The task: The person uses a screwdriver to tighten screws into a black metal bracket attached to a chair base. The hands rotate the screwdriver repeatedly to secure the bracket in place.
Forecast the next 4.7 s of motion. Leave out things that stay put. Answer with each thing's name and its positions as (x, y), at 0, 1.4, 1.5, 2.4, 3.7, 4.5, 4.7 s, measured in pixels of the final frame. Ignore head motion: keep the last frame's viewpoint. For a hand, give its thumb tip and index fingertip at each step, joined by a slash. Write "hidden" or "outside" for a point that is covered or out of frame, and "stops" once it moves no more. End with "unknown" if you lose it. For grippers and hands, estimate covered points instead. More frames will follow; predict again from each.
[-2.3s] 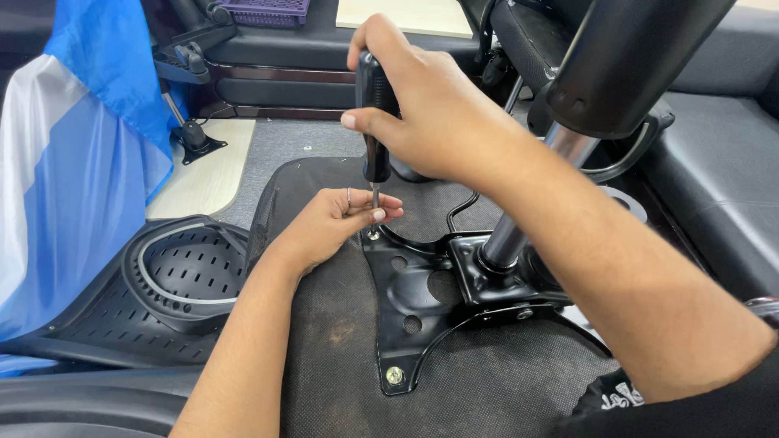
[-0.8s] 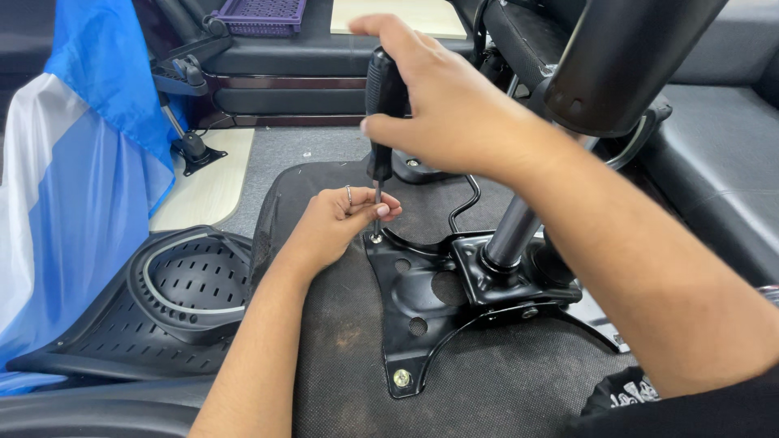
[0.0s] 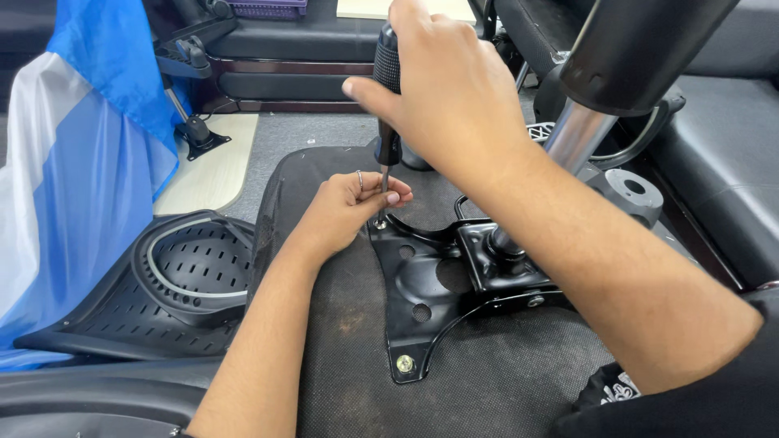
black-handled screwdriver: (388, 124) (386, 111) (392, 113) (396, 111) (373, 112) (382, 113) (381, 121)
right hand: (362, 89)/(412, 36) (358, 95)/(385, 16) (359, 87)/(388, 15) (365, 73)/(394, 23) (349, 80)/(352, 25) (364, 93)/(369, 11) (359, 99)/(358, 19)

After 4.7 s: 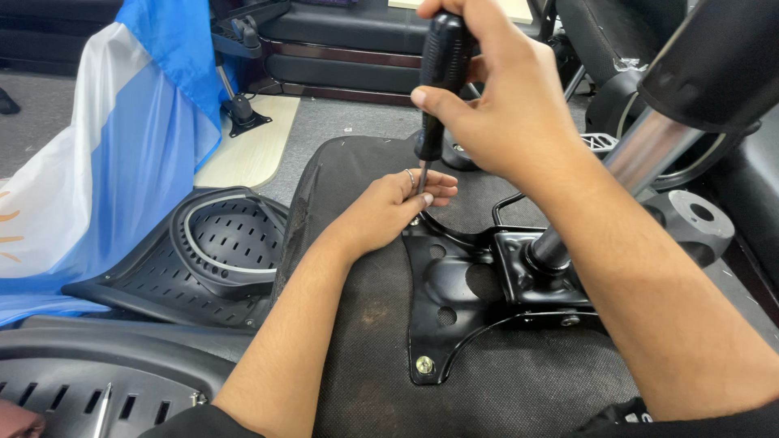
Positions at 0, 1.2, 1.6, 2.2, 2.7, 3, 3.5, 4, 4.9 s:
black-handled screwdriver: (433, 119) (453, 115) (449, 120) (456, 127) (454, 126) (458, 131) (462, 131) (455, 126) (462, 122)
left hand: (430, 195)/(452, 182) (438, 163)/(453, 166) (442, 170)/(455, 165) (445, 172)/(453, 171) (445, 172)/(459, 167) (445, 174)/(461, 165) (448, 181)/(458, 165) (442, 175)/(456, 169) (445, 173)/(455, 165)
right hand: (417, 95)/(429, 13) (464, 99)/(474, 21) (437, 89)/(485, 32) (450, 108)/(469, 34) (436, 102)/(489, 28) (459, 117)/(473, 19) (451, 89)/(493, 54) (465, 109)/(461, 31) (434, 77)/(494, 34)

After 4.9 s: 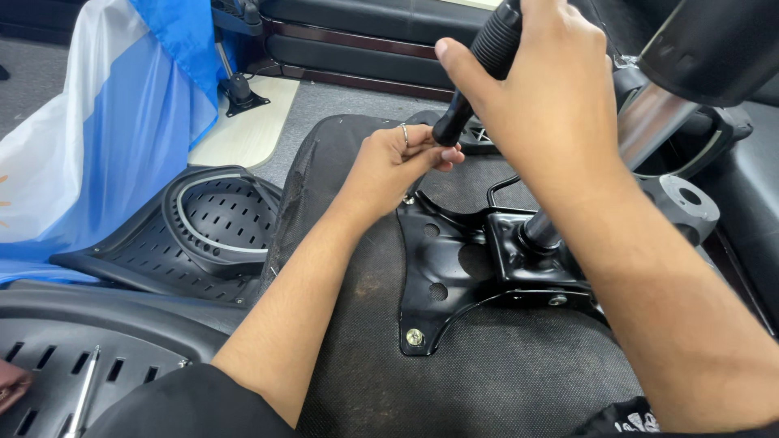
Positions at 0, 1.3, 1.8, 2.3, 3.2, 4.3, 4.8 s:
black-handled screwdriver: (469, 97) (468, 97) (484, 109) (474, 103) (465, 96) (455, 102) (457, 107)
left hand: (448, 151)/(458, 145) (457, 142)/(451, 119) (460, 158)/(467, 125) (462, 157)/(466, 123) (456, 141)/(461, 112) (450, 137)/(456, 116) (449, 136)/(459, 129)
right hand: (445, 46)/(507, 4) (460, 57)/outside outside outside/(489, 30) outside/(472, 17) unknown

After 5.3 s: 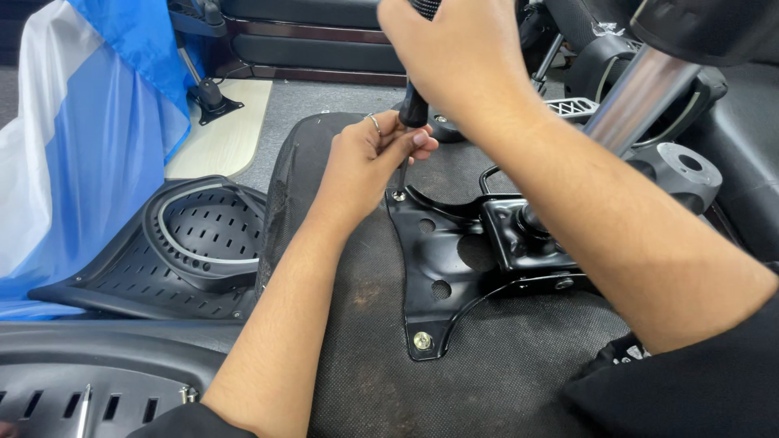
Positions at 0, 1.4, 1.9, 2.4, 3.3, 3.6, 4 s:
black-handled screwdriver: (417, 95) (403, 88) (407, 90) (424, 84) (427, 74) (434, 72) (426, 79)
left hand: (422, 130)/(426, 135) (412, 130)/(426, 130) (417, 129)/(429, 124) (428, 139)/(438, 147) (434, 130)/(414, 105) (427, 125)/(421, 102) (418, 124)/(423, 102)

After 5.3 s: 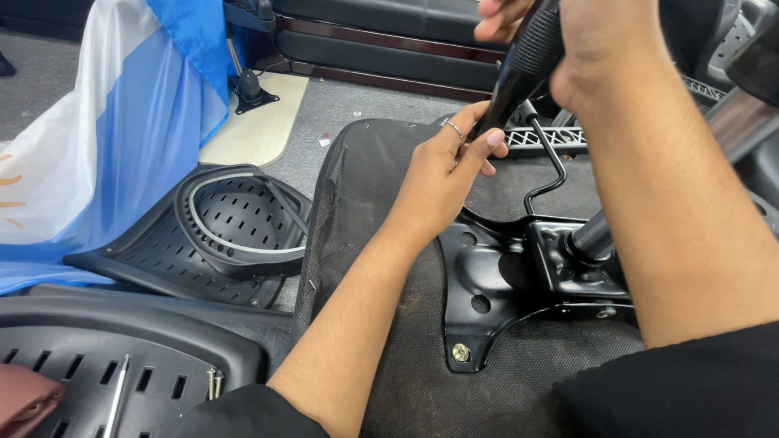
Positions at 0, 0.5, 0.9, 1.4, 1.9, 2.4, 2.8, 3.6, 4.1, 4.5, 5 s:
black-handled screwdriver: (508, 95) (502, 96) (502, 101) (512, 109) (517, 121) (517, 117) (505, 115) (501, 103) (517, 107) (508, 102) (505, 99)
left hand: (498, 133)/(502, 106) (500, 131)/(502, 116) (503, 135)/(509, 123) (503, 145)/(513, 127) (506, 156)/(516, 135) (508, 157)/(515, 137) (504, 149)/(513, 140) (495, 130)/(508, 129) (495, 134)/(513, 137) (486, 126)/(512, 139) (476, 119)/(509, 138)

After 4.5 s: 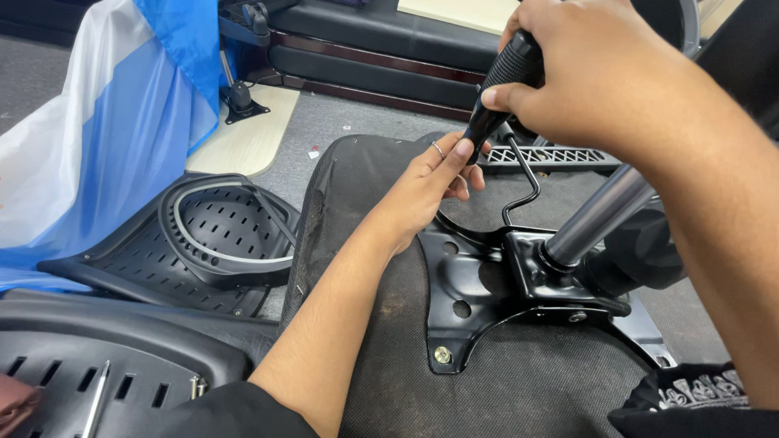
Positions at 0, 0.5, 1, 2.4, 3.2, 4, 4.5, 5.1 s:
left hand: (467, 140)/(491, 154) (457, 134)/(488, 153) (458, 135)/(487, 155) (445, 127)/(482, 159) (485, 147)/(487, 131) (479, 142)/(486, 132) (481, 146)/(485, 139) (476, 146)/(487, 147)
right hand: (492, 95)/(518, 54) (475, 80)/(530, 48) (496, 108)/(518, 66) (491, 96)/(486, 62) (478, 85)/(524, 59) (507, 107)/(506, 77) (493, 117)/(496, 75) (488, 120)/(506, 78)

